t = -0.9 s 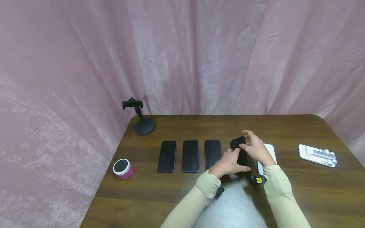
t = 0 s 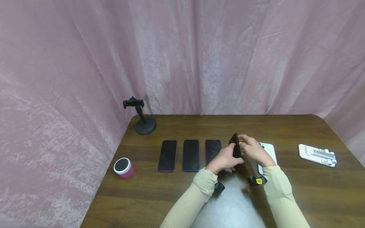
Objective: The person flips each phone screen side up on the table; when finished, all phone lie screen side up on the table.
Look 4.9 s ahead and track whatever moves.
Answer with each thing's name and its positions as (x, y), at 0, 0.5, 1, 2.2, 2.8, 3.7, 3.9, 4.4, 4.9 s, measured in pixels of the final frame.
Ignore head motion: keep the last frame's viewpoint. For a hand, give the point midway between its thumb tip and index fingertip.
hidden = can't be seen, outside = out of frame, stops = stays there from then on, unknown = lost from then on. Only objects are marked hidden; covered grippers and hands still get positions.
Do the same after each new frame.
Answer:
left hand: (238, 153) (235, 155) (232, 155) (233, 156) (237, 162) (246, 159) (251, 162) (260, 167) (262, 167)
right hand: (236, 139) (232, 143) (232, 146) (239, 153) (239, 154) (246, 142) (251, 143) (262, 146) (265, 148)

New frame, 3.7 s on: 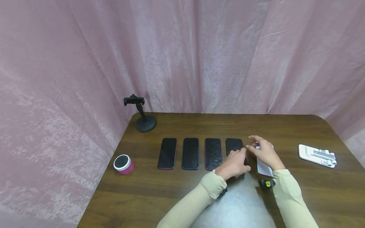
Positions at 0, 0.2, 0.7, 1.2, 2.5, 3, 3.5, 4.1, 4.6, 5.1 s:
light blue smartphone: (266, 160) (266, 160) (267, 159) (267, 159) (267, 159) (268, 159) (267, 157) (264, 153) (260, 153) (259, 153)
left hand: (245, 158) (250, 161) (259, 166) (261, 166) (258, 167) (259, 172) (263, 167) (267, 158) (262, 157) (258, 157)
right hand: (245, 141) (251, 142) (262, 145) (265, 147) (266, 146) (268, 147) (269, 145) (264, 144) (257, 144) (256, 146)

